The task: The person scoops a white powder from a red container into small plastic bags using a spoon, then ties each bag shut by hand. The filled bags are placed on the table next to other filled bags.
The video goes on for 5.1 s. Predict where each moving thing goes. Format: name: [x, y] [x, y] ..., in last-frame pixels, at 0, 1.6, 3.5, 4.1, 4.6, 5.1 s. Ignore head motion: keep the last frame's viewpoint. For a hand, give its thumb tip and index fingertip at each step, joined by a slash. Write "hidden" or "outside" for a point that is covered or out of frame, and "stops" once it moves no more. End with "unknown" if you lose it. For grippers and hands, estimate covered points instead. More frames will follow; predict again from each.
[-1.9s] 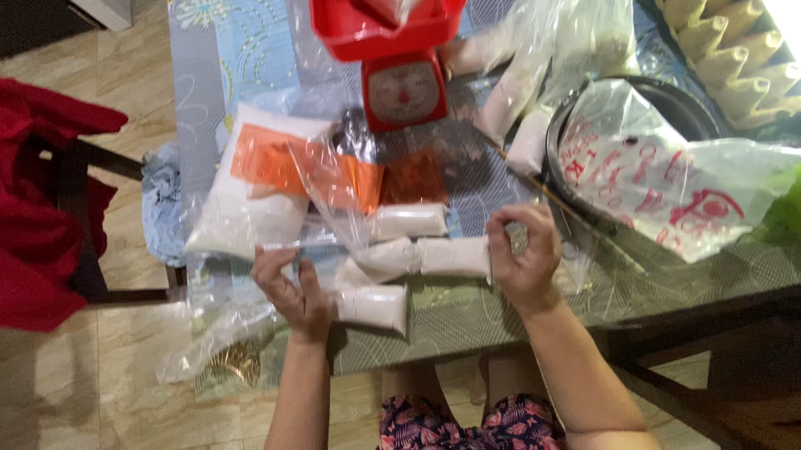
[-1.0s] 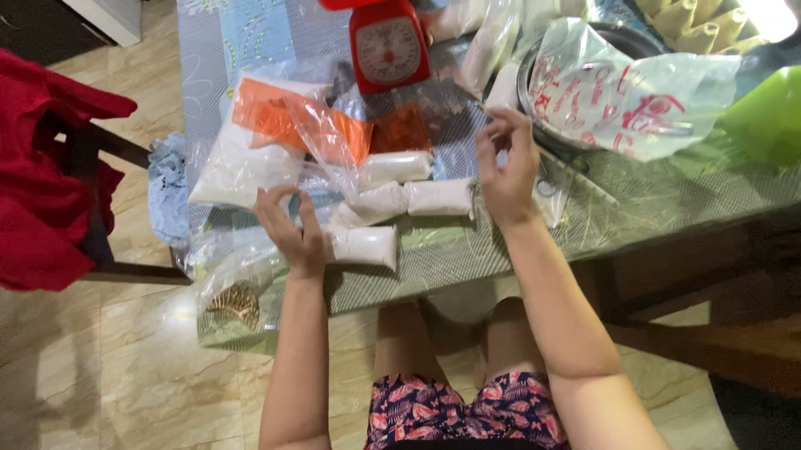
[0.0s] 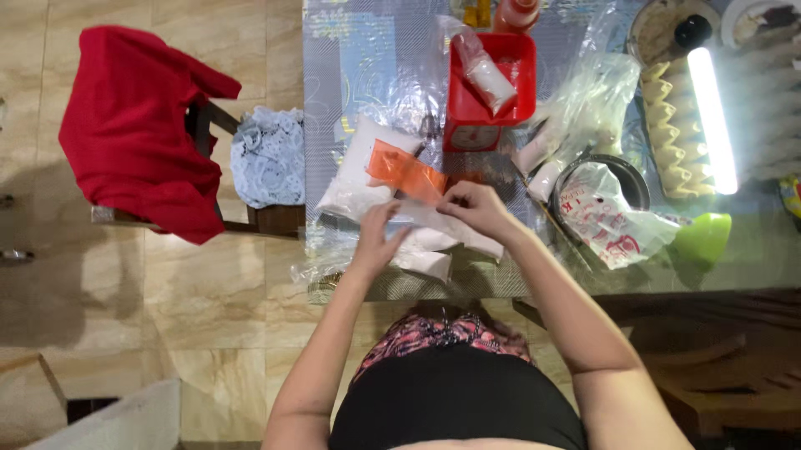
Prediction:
small clear bag of white powder: [481, 241] [407, 80] [401, 93] [409, 124] [491, 172] [435, 158]
small clear bag of white powder: [491, 84] hidden [440, 67] [447, 89] [507, 172] [522, 216]
left hand: [409, 228]/[398, 204] outside unknown

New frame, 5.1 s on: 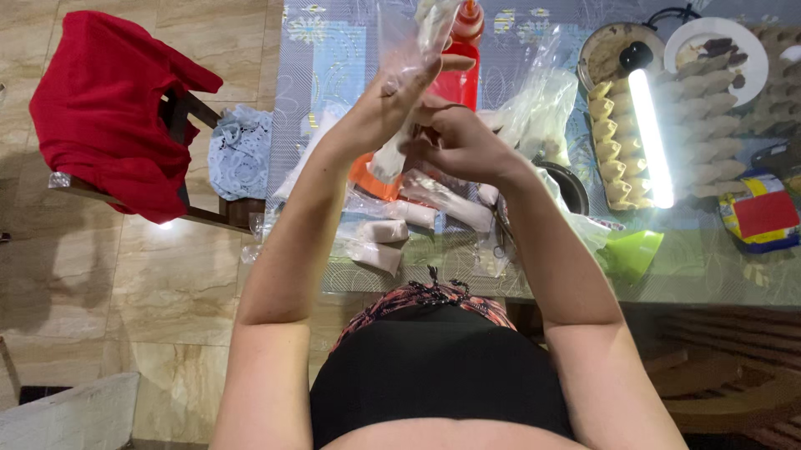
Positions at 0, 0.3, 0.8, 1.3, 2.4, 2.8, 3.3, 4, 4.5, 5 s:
small clear bag of white powder: [388, 160] [403, 172] [421, 178] [407, 127] [414, 170] [429, 143] [439, 135] [436, 153] [426, 145] [420, 153]
left hand: [434, 69]/[458, 28] [429, 151]/[430, 136] [439, 132]/[454, 146] [425, 66]/[440, 77] [424, 178]/[447, 166] [436, 168]/[432, 138] [441, 167]/[423, 122] [435, 174]/[435, 155] [437, 180]/[429, 139] [418, 147]/[410, 104]
right hand: [409, 144]/[413, 145] [411, 76]/[396, 92] [442, 43]/[422, 64] [414, 97]/[403, 93] [439, 102]/[435, 125] [457, 89]/[444, 105] [473, 80]/[457, 98] [455, 95]/[431, 110] [442, 105]/[422, 115] [432, 118]/[419, 111]

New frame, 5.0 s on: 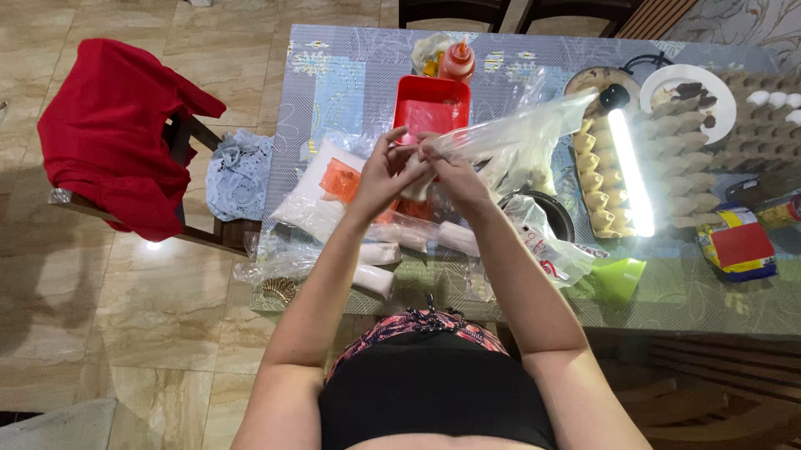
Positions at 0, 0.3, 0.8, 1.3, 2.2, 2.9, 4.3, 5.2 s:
small clear bag of white powder: [418, 179] [409, 189] [468, 175] [421, 191] [427, 213] [433, 223] [433, 244] [422, 236]
left hand: [416, 173]/[409, 133] [423, 166]/[427, 156] [468, 200]/[477, 193] [407, 167]/[403, 163] [436, 221]/[437, 200] [437, 235]/[441, 221] [431, 237]/[425, 236] [408, 211]/[415, 215]
right hand: [430, 147]/[418, 141] [423, 152]/[423, 125] [494, 127]/[478, 147] [405, 205]/[394, 222] [446, 186]/[457, 179] [444, 212]/[449, 214] [440, 231]/[445, 231] [435, 234]/[432, 231]

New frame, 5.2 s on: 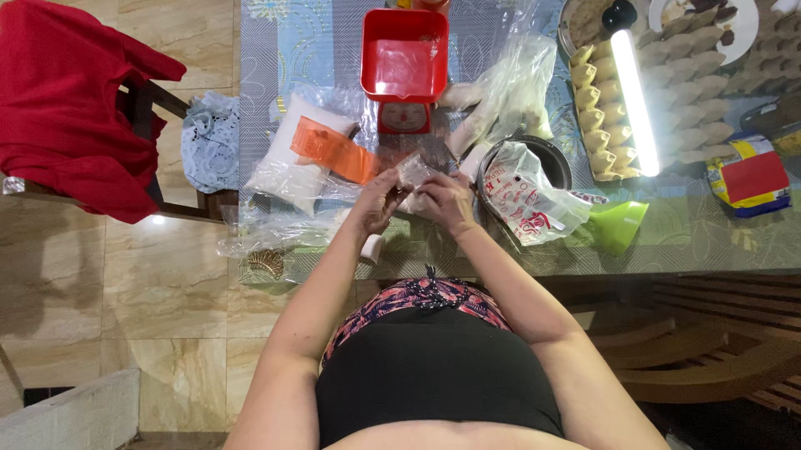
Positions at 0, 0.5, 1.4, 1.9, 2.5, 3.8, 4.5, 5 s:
small clear bag of white powder: [411, 200] [407, 205] [403, 203] [405, 169] [357, 129] [284, 70] stops
small clear bag of white powder: hidden hidden hidden [389, 198] [389, 198] [389, 198] [394, 199] [389, 131]
left hand: [394, 173]/[402, 176] [404, 175]/[409, 179] [406, 153]/[413, 161] [402, 150]/[389, 117] [369, 150]/[363, 128] [291, 146]/[285, 132] [353, 156]/[354, 151] [407, 141]/[407, 128]
right hand: [424, 197]/[421, 193] [416, 197]/[416, 195] [415, 190]/[409, 188] [408, 117]/[399, 125] [333, 74]/[328, 72] [367, 189]/[362, 179] [377, 186]/[382, 176] [397, 130]/[392, 134]

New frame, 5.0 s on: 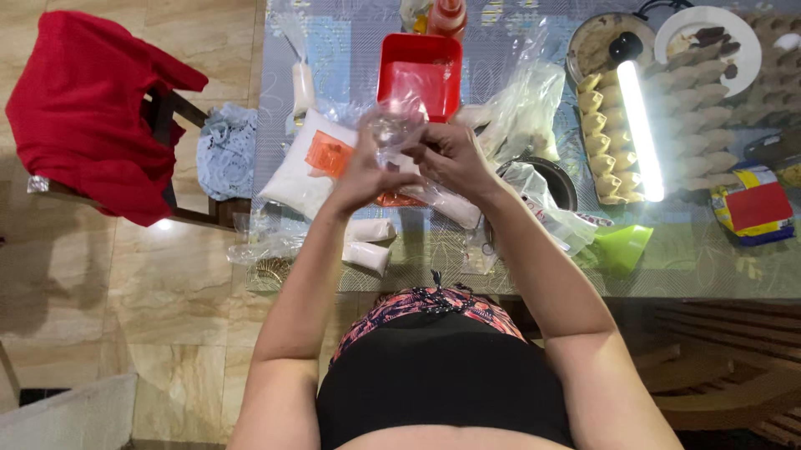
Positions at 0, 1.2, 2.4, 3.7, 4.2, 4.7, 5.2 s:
small clear bag of white powder: [398, 148] [443, 144] [429, 178] [430, 169] [467, 135] [419, 222] [416, 218]
left hand: [418, 157]/[418, 145] [443, 175]/[438, 134] [436, 207]/[455, 180] [427, 163]/[427, 152] [469, 141]/[474, 132] [424, 202]/[423, 200] [438, 230]/[432, 213]
right hand: [409, 146]/[404, 150] [482, 79]/[472, 93] [455, 113]/[444, 132] [449, 131]/[435, 122] [447, 150]/[433, 148] [443, 176]/[436, 191] [450, 174]/[463, 170]

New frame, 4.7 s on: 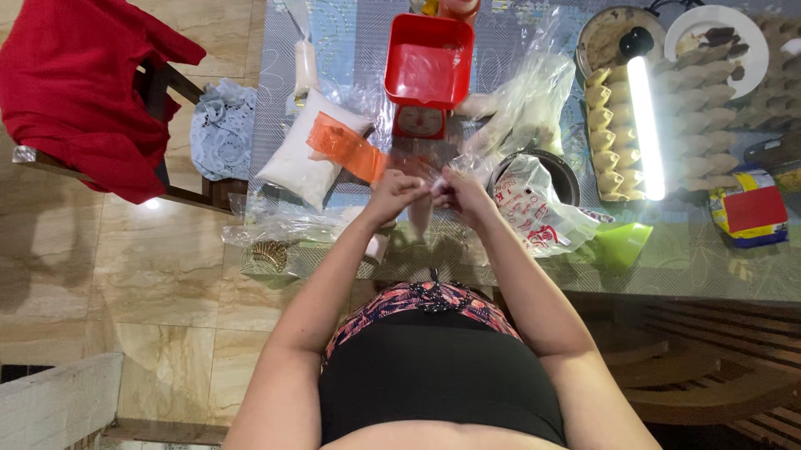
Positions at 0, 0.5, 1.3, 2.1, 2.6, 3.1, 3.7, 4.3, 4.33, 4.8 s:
small clear bag of white powder: [419, 212] [416, 209] [421, 214] [417, 215] [420, 215] [419, 210] [413, 203] [403, 197] [403, 197] [390, 204]
left hand: [427, 194]/[425, 191] [439, 223]/[434, 205] [437, 225]/[434, 216] [426, 206]/[417, 196] [423, 201]/[420, 203] [417, 207]/[416, 208] [395, 194]/[398, 203] [400, 164]/[402, 177] [400, 163]/[402, 175] [366, 122]/[374, 132]
right hand: [447, 168]/[440, 183] [455, 166]/[468, 163] [433, 207]/[440, 203] [430, 199]/[435, 193] [429, 197]/[437, 194] [428, 195]/[435, 196] [424, 194]/[420, 187] [404, 196]/[398, 197] [404, 196]/[397, 197] [386, 189]/[380, 192]

